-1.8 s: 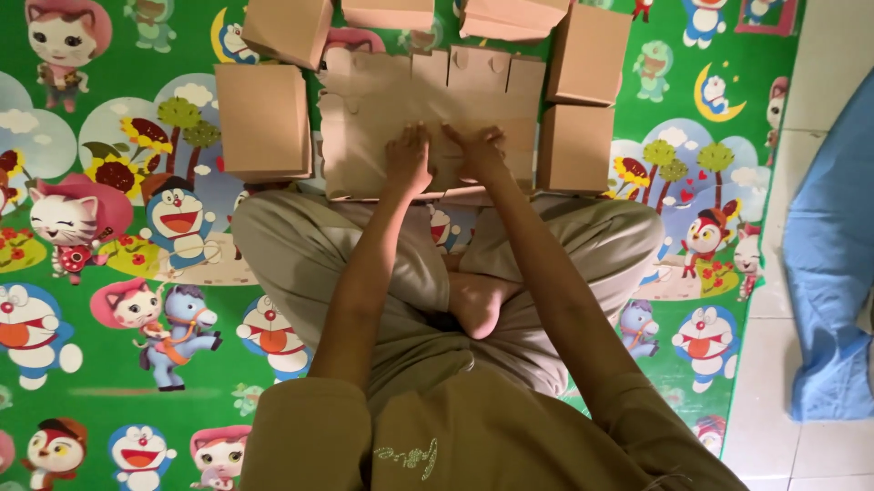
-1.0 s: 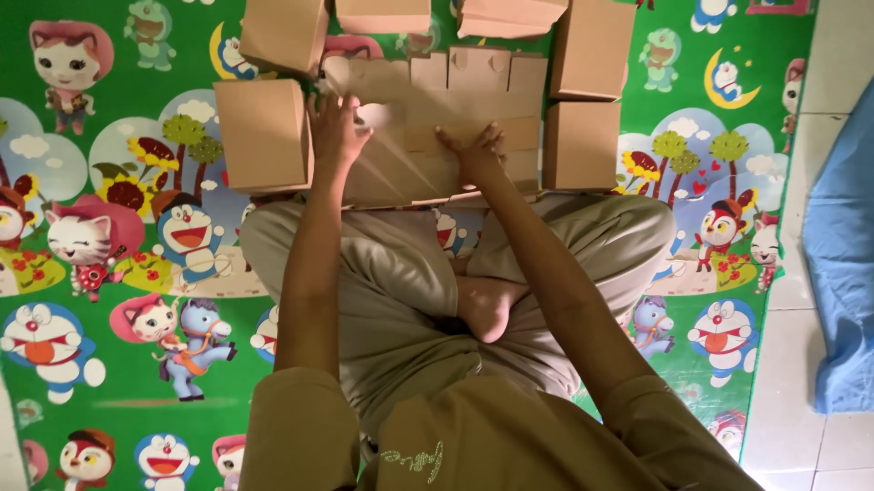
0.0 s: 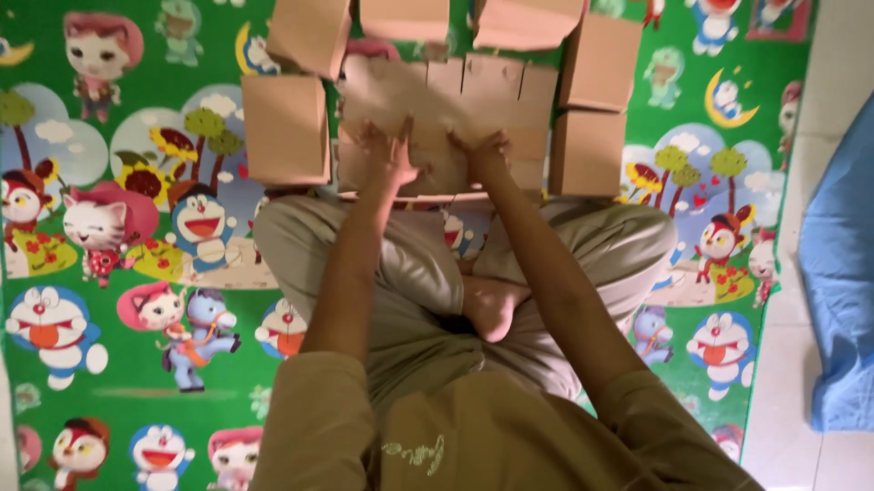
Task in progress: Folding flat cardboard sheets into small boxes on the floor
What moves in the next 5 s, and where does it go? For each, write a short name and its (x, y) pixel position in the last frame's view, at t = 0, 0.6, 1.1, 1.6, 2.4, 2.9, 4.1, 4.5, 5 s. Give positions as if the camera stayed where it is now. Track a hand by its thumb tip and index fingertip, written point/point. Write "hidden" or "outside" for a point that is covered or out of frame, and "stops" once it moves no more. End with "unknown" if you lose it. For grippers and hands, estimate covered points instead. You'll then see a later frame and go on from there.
brown cardboard box blank: (440, 153) (464, 155) (440, 156) (476, 176) (463, 191) (476, 192) (399, 144) (398, 151) (408, 154)
left hand: (434, 166)/(407, 112) (502, 148)/(502, 129) (552, 178)/(561, 178) (516, 217)/(515, 200) (516, 235)/(505, 208) (533, 259)/(527, 232) (453, 221)/(443, 215) (476, 221)/(458, 218) (476, 232)/(460, 216)
right hand: (477, 183)/(455, 132) (536, 194)/(537, 201) (500, 213)/(508, 204) (545, 213)/(545, 208) (535, 233)/(538, 232) (532, 241)/(537, 240) (477, 181)/(487, 176) (474, 214)/(476, 215) (477, 218)/(476, 216)

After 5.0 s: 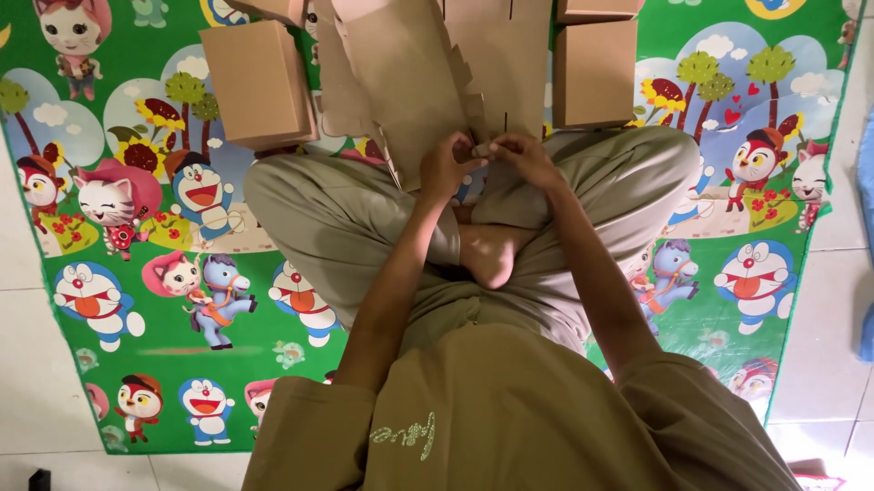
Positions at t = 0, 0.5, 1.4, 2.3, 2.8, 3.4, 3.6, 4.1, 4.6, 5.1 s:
brown cardboard box blank: (410, 85) (417, 79) (430, 92) (431, 96) (441, 99) (450, 97) (456, 83) (452, 75) (439, 101) (442, 99)
left hand: (487, 164)/(469, 148) (484, 162)/(471, 147) (471, 121)/(468, 110) (481, 126)/(470, 110) (489, 135)/(479, 134) (476, 146)/(477, 127) (404, 137)/(418, 116) (442, 124)/(454, 116) (454, 155)/(447, 151) (470, 135)/(466, 133)
right hand: (487, 149)/(487, 148) (477, 149)/(484, 142) (493, 115)/(492, 116) (481, 128)/(484, 125) (477, 134)/(479, 130) (474, 115)/(499, 92) (506, 77)/(507, 57) (472, 141)/(482, 145) (495, 140)/(500, 145) (469, 148)/(482, 148)

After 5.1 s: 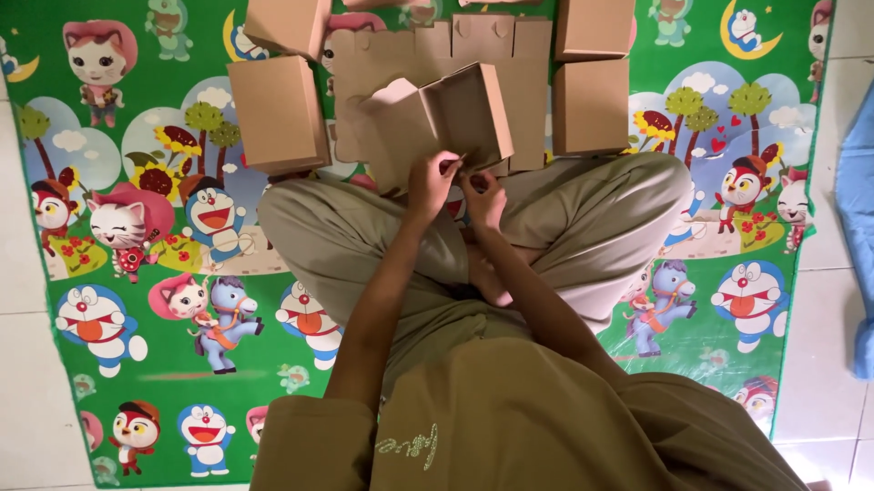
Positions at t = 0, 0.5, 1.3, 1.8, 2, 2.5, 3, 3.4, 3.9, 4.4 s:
brown cardboard box blank: (434, 128) (436, 125) (435, 119) (435, 121) (438, 121) (458, 104) (466, 97) (455, 98) (442, 84) (451, 92)
left hand: (461, 161)/(457, 159) (468, 165)/(472, 156) (464, 162)/(465, 150) (477, 175)/(467, 147) (478, 172)/(473, 144) (424, 195)/(419, 176) (442, 180)/(435, 178) (448, 178)/(448, 175) (461, 159)/(455, 151) (467, 163)/(467, 154)
right hand: (461, 173)/(473, 173) (477, 164)/(480, 164) (470, 165)/(478, 162) (469, 163)/(485, 160) (474, 160)/(487, 161) (450, 184)/(464, 184) (459, 174)/(471, 183) (451, 177)/(460, 181) (468, 158)/(469, 156) (466, 162)/(470, 163)

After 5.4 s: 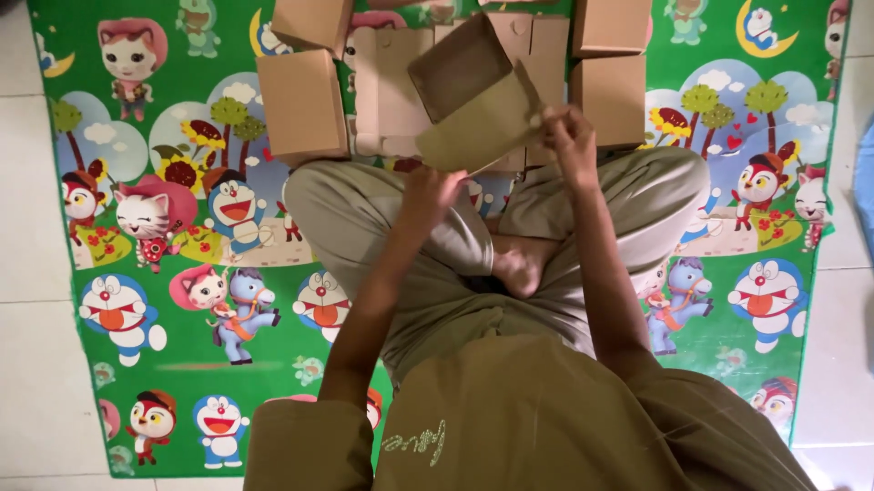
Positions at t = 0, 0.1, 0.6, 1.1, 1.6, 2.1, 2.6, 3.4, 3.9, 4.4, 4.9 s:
brown cardboard box blank: (475, 98) (495, 102) (534, 112) (511, 176) hidden (536, 139) (509, 152) (490, 109) (487, 133) (495, 136) (485, 142)
left hand: (464, 178)/(463, 172) (484, 168)/(474, 166) (500, 153)/(487, 141) (497, 158)/(491, 143) (502, 160)/(493, 145) (466, 145)/(467, 123) (432, 98)/(425, 85) (433, 91)/(430, 69) (420, 125)/(428, 107) (449, 176)/(434, 139) (439, 168)/(430, 153)
right hand: (554, 112)/(544, 114) (568, 96)/(553, 83) (518, 148)/(513, 136) (510, 142)/(513, 137) (506, 158)/(508, 150) (527, 136)/(539, 133) (526, 150)/(545, 145) (536, 86)/(543, 58) (516, 143)/(527, 114) (506, 181)/(514, 148) (507, 164)/(516, 159)

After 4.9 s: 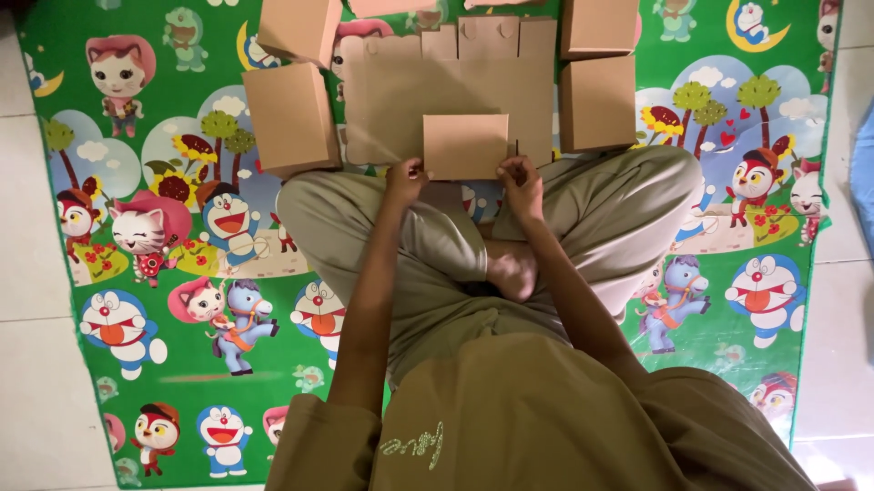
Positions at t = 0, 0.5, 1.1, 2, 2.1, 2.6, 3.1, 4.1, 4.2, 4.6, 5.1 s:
brown cardboard box blank: (466, 146) (467, 148) outside outside stops
brown cardboard box blank: (449, 90) (449, 90) (449, 90) (419, 98) (423, 108) (425, 93) (434, 84) (437, 106) (439, 104) (418, 92) (409, 116)
left hand: (431, 172)/(422, 158) (427, 152)/(418, 148) (426, 149)/(429, 145) (449, 165)/(446, 147) (450, 152)/(454, 125) (529, 264)/(555, 216) (618, 373)/(664, 329) (543, 214)/(536, 190) (523, 198)/(515, 183) (499, 194)/(504, 161) (498, 192)/(504, 160)
right hand: (497, 165)/(506, 160) (497, 181)/(505, 172) (608, 28)/(606, 31) (528, 138)/(534, 122) (532, 138)/(539, 127) (490, 160)/(491, 134) (490, 158)/(494, 124) (508, 151)/(502, 82) (503, 148)/(500, 78) (507, 123)/(512, 122) (506, 94)/(510, 58)

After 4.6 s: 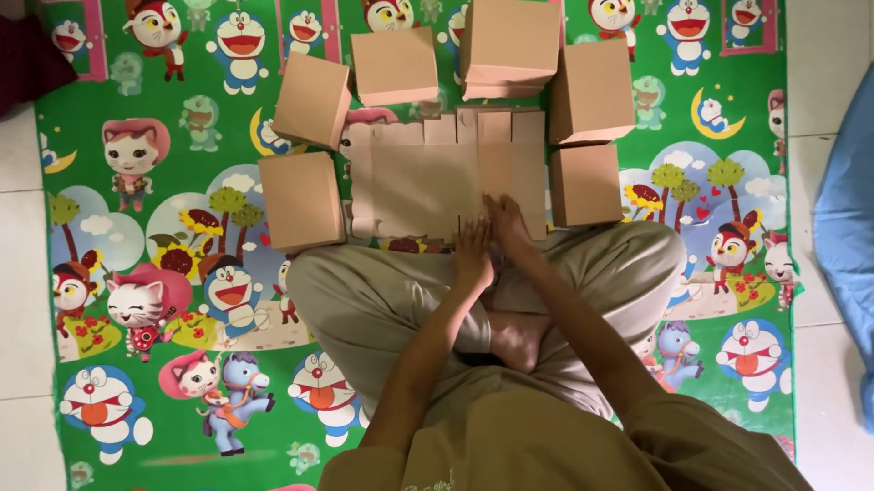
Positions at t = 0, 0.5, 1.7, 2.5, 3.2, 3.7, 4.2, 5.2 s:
brown cardboard box blank: (434, 179) (433, 184) (437, 165) (408, 167) (419, 169) (415, 171) (417, 166) (423, 169)
left hand: (486, 257)/(490, 226) (484, 255)/(489, 226) (441, 222)/(431, 204) (425, 206)/(421, 201) (424, 215)/(414, 196) (429, 220)/(416, 204) (429, 218)/(412, 193) (376, 198)/(342, 185)
right hand: (493, 194)/(497, 193) (490, 168)/(492, 138) (495, 170)/(499, 166) (411, 185)/(436, 173) (445, 171)/(433, 144) (437, 212)/(424, 191) (427, 156)/(422, 130) (487, 211)/(498, 175)

